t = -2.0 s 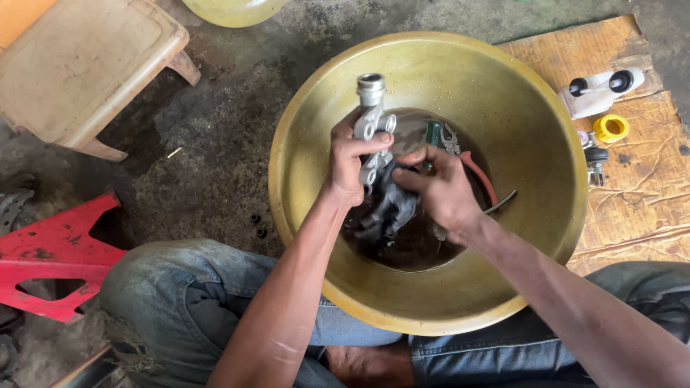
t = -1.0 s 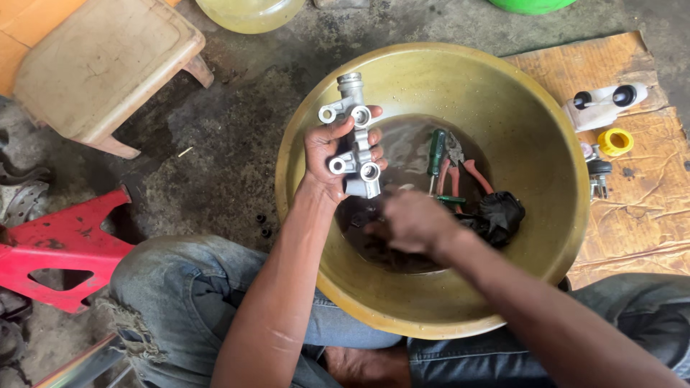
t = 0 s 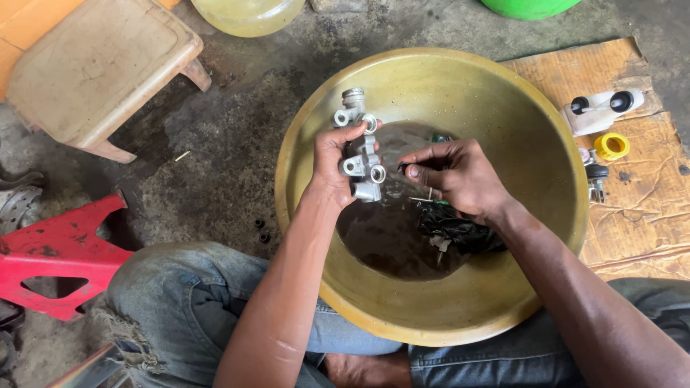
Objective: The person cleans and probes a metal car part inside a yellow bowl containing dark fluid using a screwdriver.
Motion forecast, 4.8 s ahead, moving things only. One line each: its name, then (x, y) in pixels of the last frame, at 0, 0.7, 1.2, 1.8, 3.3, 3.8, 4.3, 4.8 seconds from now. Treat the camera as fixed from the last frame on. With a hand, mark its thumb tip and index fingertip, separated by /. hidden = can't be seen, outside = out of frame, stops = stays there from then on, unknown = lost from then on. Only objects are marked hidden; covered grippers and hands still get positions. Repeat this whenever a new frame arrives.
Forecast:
silver metal master cylinder body: (361, 147) (366, 151) (368, 150) (374, 145) (388, 152) (384, 155) (386, 153) (376, 154)
small dark piece of sandpaper: (402, 169) (382, 180) (385, 176) (388, 182) hidden (392, 186) stops
left hand: (362, 126)/(376, 125) (372, 131)/(383, 133) (378, 135)/(379, 136) (390, 148)/(393, 129) (404, 155)/(408, 144) (399, 141)/(400, 143) (403, 147)/(404, 140) (387, 139)/(393, 140)
right hand: (408, 176)/(403, 166) (400, 194)/(385, 178) (392, 184)/(401, 174) (396, 191)/(392, 192) (398, 202)/(401, 196) (407, 204)/(410, 192) (402, 194)/(404, 197) (410, 199)/(407, 183)

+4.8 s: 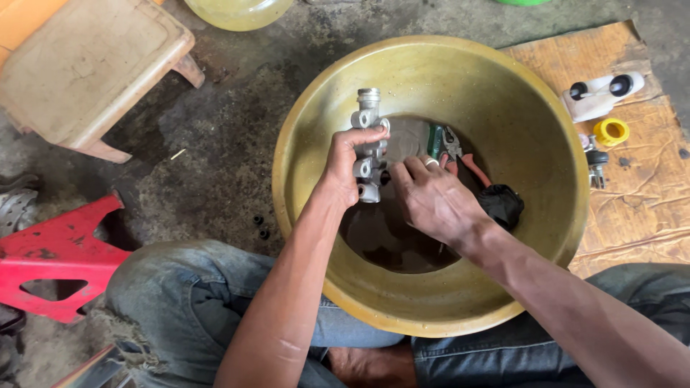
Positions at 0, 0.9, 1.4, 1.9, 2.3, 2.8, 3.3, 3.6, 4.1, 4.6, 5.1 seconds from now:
silver metal master cylinder body: (369, 147) (370, 148) (369, 152) (375, 151) (374, 151) (382, 150) (388, 148) (372, 157) (366, 139) (363, 136) (374, 137)
small dark piece of sandpaper: (385, 177) (382, 180) (382, 180) (385, 180) (383, 181) (391, 181) (394, 186) (400, 180) (412, 166) (393, 172) (390, 172)
left hand: (379, 130)/(385, 131) (379, 134)/(386, 138) (380, 131)/(380, 139) (386, 135)/(388, 141) (389, 136)/(387, 138) (394, 143)/(397, 139) (403, 154)/(406, 135) (386, 147)/(387, 146) (357, 115)/(371, 123) (370, 128)/(376, 121) (390, 141)/(381, 125)
right hand: (404, 191)/(401, 174) (396, 186)/(393, 175) (404, 198)/(389, 174) (388, 182)/(389, 198) (400, 201)/(399, 195) (405, 192)/(404, 194) (397, 200)/(396, 202) (393, 218)/(385, 193) (421, 178)/(408, 162) (405, 183)/(393, 165) (399, 179)/(396, 171)

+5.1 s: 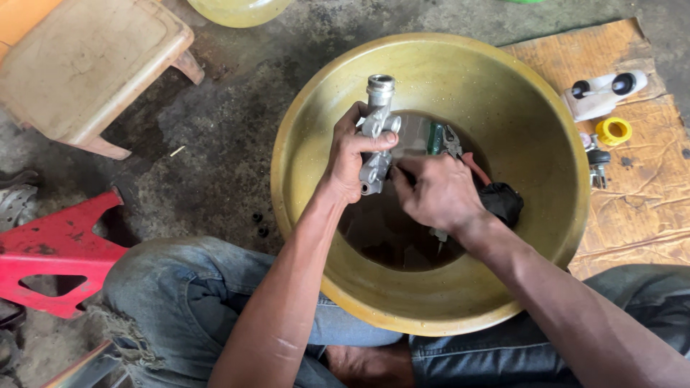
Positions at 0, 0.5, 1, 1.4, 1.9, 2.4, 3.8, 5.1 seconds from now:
silver metal master cylinder body: (376, 135) (375, 144) (374, 143) (382, 140) (380, 137) (376, 144) (353, 136) (361, 133)
small dark piece of sandpaper: (391, 170) (384, 172) hidden hidden hidden hidden (395, 181) (397, 188)
left hand: (392, 139)/(383, 122) (391, 134)/(387, 129) (390, 132)/(387, 127) (400, 143)/(387, 131) (395, 142)/(384, 134) (396, 137)/(388, 131) (335, 118)/(367, 127) (358, 106)/(373, 116)
right hand: (400, 177)/(398, 170) (395, 180)/(401, 174) (395, 182)/(398, 173) (392, 176)/(391, 181) (392, 176)/(389, 191) (392, 185)/(396, 186) (405, 181)/(406, 188) (400, 195)/(389, 187)

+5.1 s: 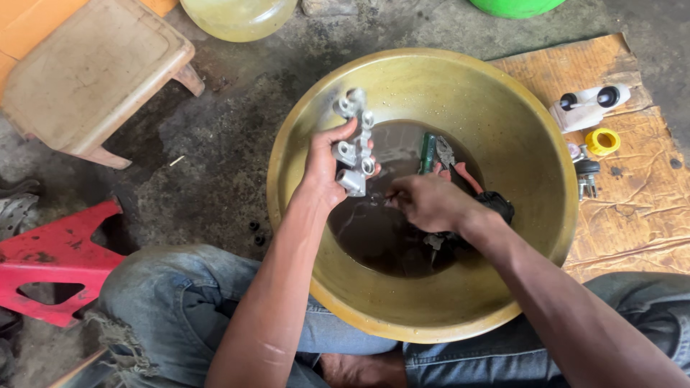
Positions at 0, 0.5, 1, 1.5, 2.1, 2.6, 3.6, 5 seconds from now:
silver metal master cylinder body: (356, 143) (360, 144) (364, 142) (363, 141) (369, 148) (355, 146) (372, 168) (364, 144)
small dark piece of sandpaper: (392, 196) (386, 174) (379, 175) (379, 175) (381, 182) (385, 173) hidden (378, 182)
left hand: (353, 117)/(368, 126) (354, 120)/(371, 129) (374, 135)/(376, 123) (375, 135)/(376, 113) (380, 144)/(384, 130) (352, 121)/(364, 133) (376, 134)/(386, 153) (371, 156)/(369, 112)
right hand: (395, 203)/(384, 195) (396, 184)/(379, 169) (391, 182)/(387, 168) (392, 184)/(391, 171) (385, 194)/(385, 191) (392, 181)/(392, 169) (398, 195)/(389, 183) (385, 196)/(380, 183)

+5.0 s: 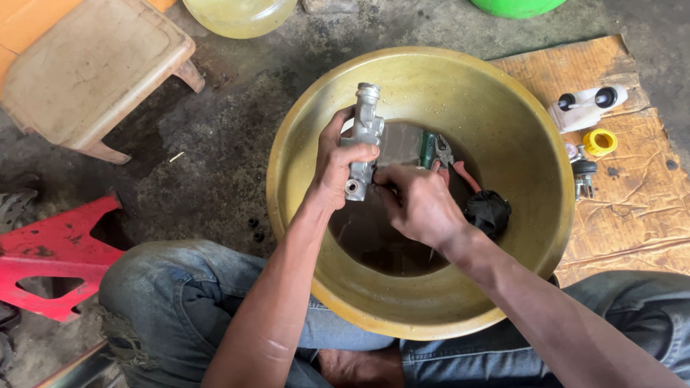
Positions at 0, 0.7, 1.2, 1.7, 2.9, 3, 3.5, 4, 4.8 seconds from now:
small dark piece of sandpaper: (376, 179) (376, 176) (411, 158) (373, 172) (377, 176) (378, 175) (384, 176) (379, 176) (376, 179)
left hand: (369, 153)/(367, 109) (364, 158)/(367, 109) (354, 134)/(365, 110) (369, 144)/(367, 119) (377, 150)/(369, 123) (374, 153)/(366, 126) (354, 129)/(371, 130) (337, 123)/(371, 125) (341, 118)/(371, 133)
right hand: (383, 193)/(378, 180) (386, 191)/(379, 179) (411, 167)/(399, 155) (388, 195)/(378, 176) (382, 184)/(378, 174) (385, 179)/(381, 180) (391, 183)/(388, 167) (390, 191)/(400, 184) (390, 193)/(391, 174)

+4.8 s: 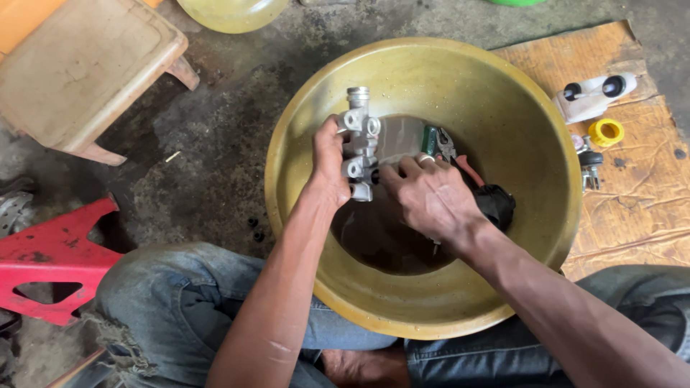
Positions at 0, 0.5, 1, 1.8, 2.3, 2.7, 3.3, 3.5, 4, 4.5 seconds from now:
silver metal master cylinder body: (359, 144) (355, 134) (357, 145) (370, 148) (369, 147) (367, 146) (369, 149) (385, 150) (348, 141) (383, 140)
small dark piece of sandpaper: (375, 176) (381, 166) (391, 162) (384, 175) (381, 177) (380, 177) (378, 181) (382, 187) (391, 201) (387, 199)
left hand: (340, 114)/(370, 129) (329, 116)/(363, 121) (343, 121)/(369, 129) (365, 123)/(381, 136) (362, 124)/(379, 135) (359, 121)/(375, 134) (365, 126)/(382, 137) (378, 128)/(393, 137) (322, 117)/(359, 125) (387, 144)/(372, 148)
right hand: (389, 190)/(391, 171) (391, 167)/(393, 175) (397, 165)/(391, 159) (387, 181)/(402, 179) (390, 181)/(387, 172) (386, 185)/(391, 179) (392, 195)/(392, 183) (391, 190)/(388, 204) (397, 198)/(399, 200) (394, 226)/(390, 221)

